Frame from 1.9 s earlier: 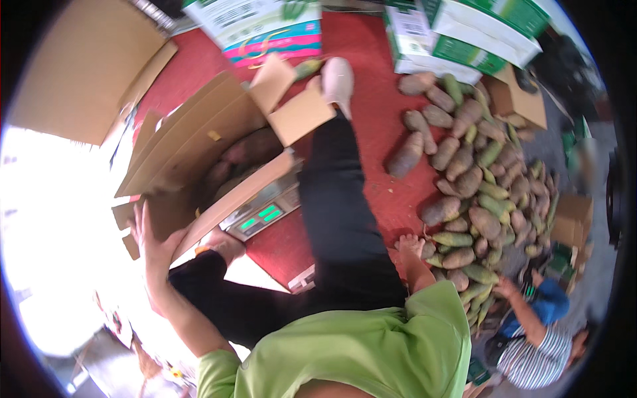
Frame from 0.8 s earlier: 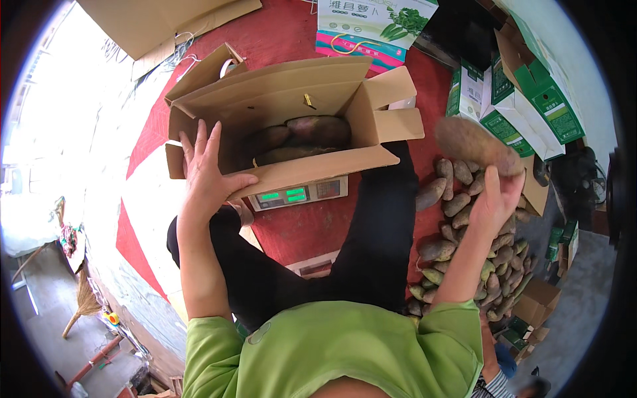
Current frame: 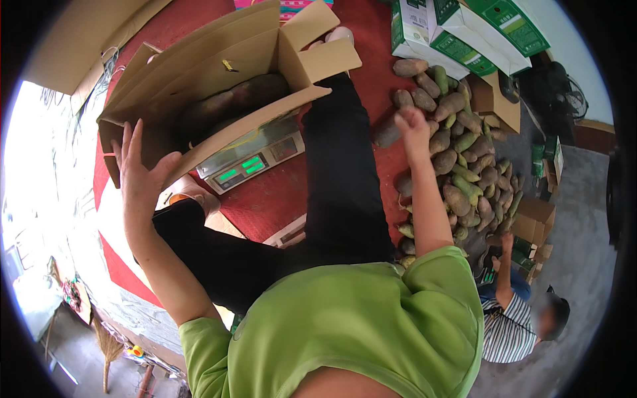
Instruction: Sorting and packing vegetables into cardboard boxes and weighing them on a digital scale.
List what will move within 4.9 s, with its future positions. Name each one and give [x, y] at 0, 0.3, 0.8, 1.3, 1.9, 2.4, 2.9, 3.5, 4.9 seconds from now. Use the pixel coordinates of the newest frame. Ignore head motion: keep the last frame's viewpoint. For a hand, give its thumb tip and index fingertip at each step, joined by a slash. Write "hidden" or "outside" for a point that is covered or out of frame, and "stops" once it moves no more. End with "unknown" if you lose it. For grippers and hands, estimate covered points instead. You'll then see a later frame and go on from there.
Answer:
green radish with thin root: [408, 230] [408, 230] [408, 230] [408, 230] [430, 204] [431, 211] [410, 206] [324, 35] hidden
left hand: [172, 155]/[140, 120] [154, 136]/[133, 112] [131, 130]/[121, 116] [121, 132]/[117, 121] [111, 143]/[107, 133] [127, 137]/[122, 125] [161, 156]/[151, 129] [179, 163]/[149, 123] [130, 136]/[128, 119]
right hand: [396, 119]/[399, 110] [390, 202]/[391, 201] [376, 208]/[378, 209] [381, 209]/[382, 211] [412, 203]/[405, 202] [426, 211]/[418, 214] [421, 224]/[416, 227] [414, 87]/[401, 88] [365, 227]/[365, 226]

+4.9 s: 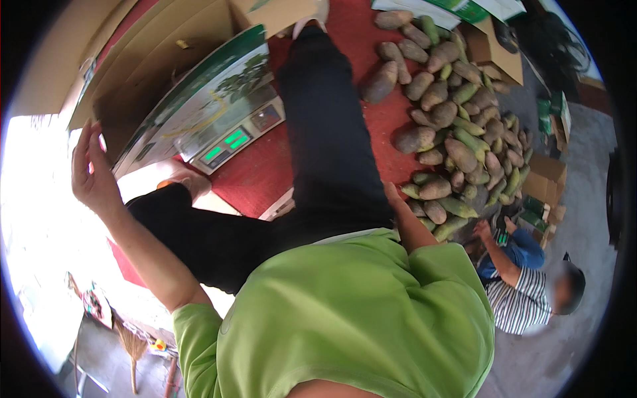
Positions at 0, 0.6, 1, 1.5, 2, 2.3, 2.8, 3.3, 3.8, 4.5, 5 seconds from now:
round brown radish: [435, 211] [435, 211] [435, 211] [435, 211] [435, 211] [435, 211] [435, 211] [435, 211] [435, 211] [424, 208] [429, 181]
left hand: [92, 142]/[87, 127] [85, 147]/[83, 133] [83, 159]/[80, 146] [85, 148]/[82, 133] [89, 146]/[86, 133] [83, 155]/[80, 142] [86, 151]/[84, 136] [81, 153]/[80, 139] [78, 151]/[79, 142] [96, 153]/[96, 142] [137, 154]/[136, 130]
right hand: [368, 190]/[368, 189] [367, 188]/[365, 187] [364, 181]/[360, 178] [354, 189]/[357, 186] [366, 189]/[364, 187] [360, 181]/[355, 179] [353, 188]/[354, 186] [356, 189]/[357, 188] [395, 204]/[395, 203] [431, 211]/[432, 206] [423, 193]/[435, 181]

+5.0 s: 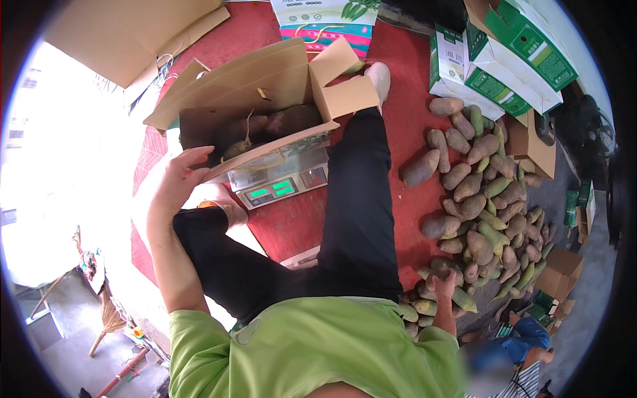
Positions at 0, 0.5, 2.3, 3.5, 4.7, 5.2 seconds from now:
round brown radish: [442, 269] [416, 112] hidden hidden hidden hidden
left hand: [203, 171]/[209, 151] [209, 171]/[206, 151] [161, 151]/[162, 137] [186, 164]/[186, 147] [208, 167]/[207, 154] [214, 165]/[215, 163]
right hand: [434, 278]/[448, 270] [424, 136]/[448, 97] [383, 239]/[381, 239] [393, 232]/[393, 232] [321, 52]/[327, 31] [287, 49]/[284, 43]

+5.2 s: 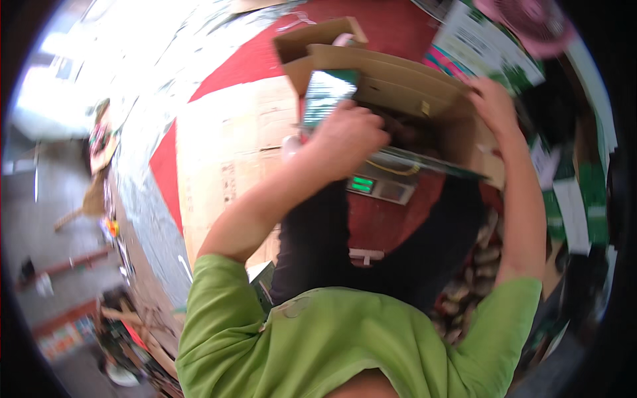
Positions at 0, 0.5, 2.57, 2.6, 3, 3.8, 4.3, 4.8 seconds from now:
cardboard radish box with brown end flaps: [398, 119] [362, 102] hidden hidden hidden hidden hidden hidden
cardboard radish box with green end flaps: [592, 204] [592, 204] [592, 204] [592, 204] [592, 204] [592, 204] [601, 193] [601, 188]
left hand: [366, 147]/[368, 146] [292, 135]/[297, 132] outside outside outside/[486, 397] [367, 152]/[371, 144] [358, 153]/[363, 145] [357, 155]/[361, 146]
right hand: [470, 95]/[468, 85] [415, 30]/[419, 26] [449, 260]/[448, 259] [446, 261]/[445, 260] [445, 253]/[443, 252] [557, 210]/[562, 208] [578, 188]/[587, 193] [587, 192]/[589, 196]

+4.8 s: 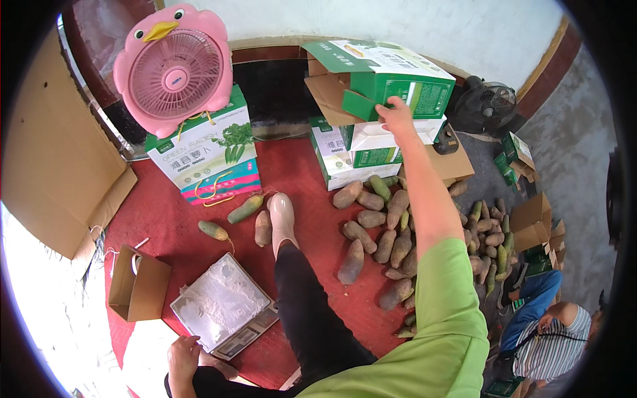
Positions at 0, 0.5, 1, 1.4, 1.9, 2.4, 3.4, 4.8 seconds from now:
cardboard radish box with green end flaps: [383, 82] [310, 133] [163, 347] [193, 309] [176, 341] [210, 306] [205, 301] [197, 318]
oval brown radish: [428, 333] [428, 333] [428, 333] [428, 333] [428, 333] [428, 333] [430, 323] [366, 268]
left hand: [200, 346]/[197, 338] [197, 357]/[194, 348] [180, 364]/[166, 352] [180, 381]/[169, 368] [185, 368]/[164, 352] [188, 354]/[183, 343] [179, 350]/[175, 348] [189, 359]/[192, 353]
right hand: [378, 108]/[386, 103] [458, 145]/[447, 132] [271, 264]/[248, 259] [259, 252]/[258, 258] [309, 231]/[305, 226] [360, 325]/[360, 323] [419, 321]/[431, 321] [368, 273]/[384, 239]

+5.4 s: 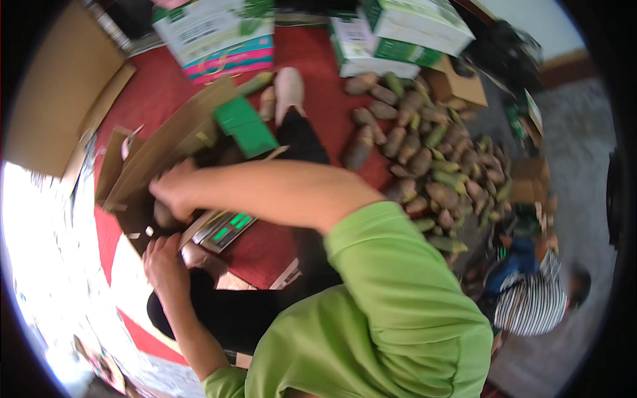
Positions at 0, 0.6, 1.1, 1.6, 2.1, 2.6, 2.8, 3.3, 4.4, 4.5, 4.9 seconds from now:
cardboard radish box with green end flaps: [189, 164] [191, 164] [186, 169] [191, 167] [190, 171] [185, 177] [183, 179] [180, 173] [190, 165] [190, 170] [187, 174]
oval brown radish: [167, 211] hidden hidden hidden hidden [216, 186] [216, 186] hidden hidden hidden hidden
plump purplish-brown radish: [400, 191] [400, 191] [400, 191] [402, 191] [388, 195] [354, 114] [245, 97] [190, 183] hidden hidden hidden
left hand: [175, 248]/[177, 234] [169, 239]/[166, 232] [160, 238]/[155, 234] [165, 244]/[163, 238] [175, 251]/[174, 235] [181, 245]/[180, 236] [183, 246]/[182, 237] [175, 248]/[176, 234] [165, 242]/[162, 235] [164, 242]/[161, 236] [161, 247]/[159, 241]
right hand: [192, 217]/[167, 186] [320, 139]/[319, 131] [374, 224]/[379, 222] [386, 195]/[406, 202] [383, 198]/[399, 198] [366, 136]/[379, 98] [294, 132]/[287, 57] [215, 185]/[189, 163] [406, 168]/[418, 172] [412, 168]/[423, 174] [415, 162]/[425, 173]

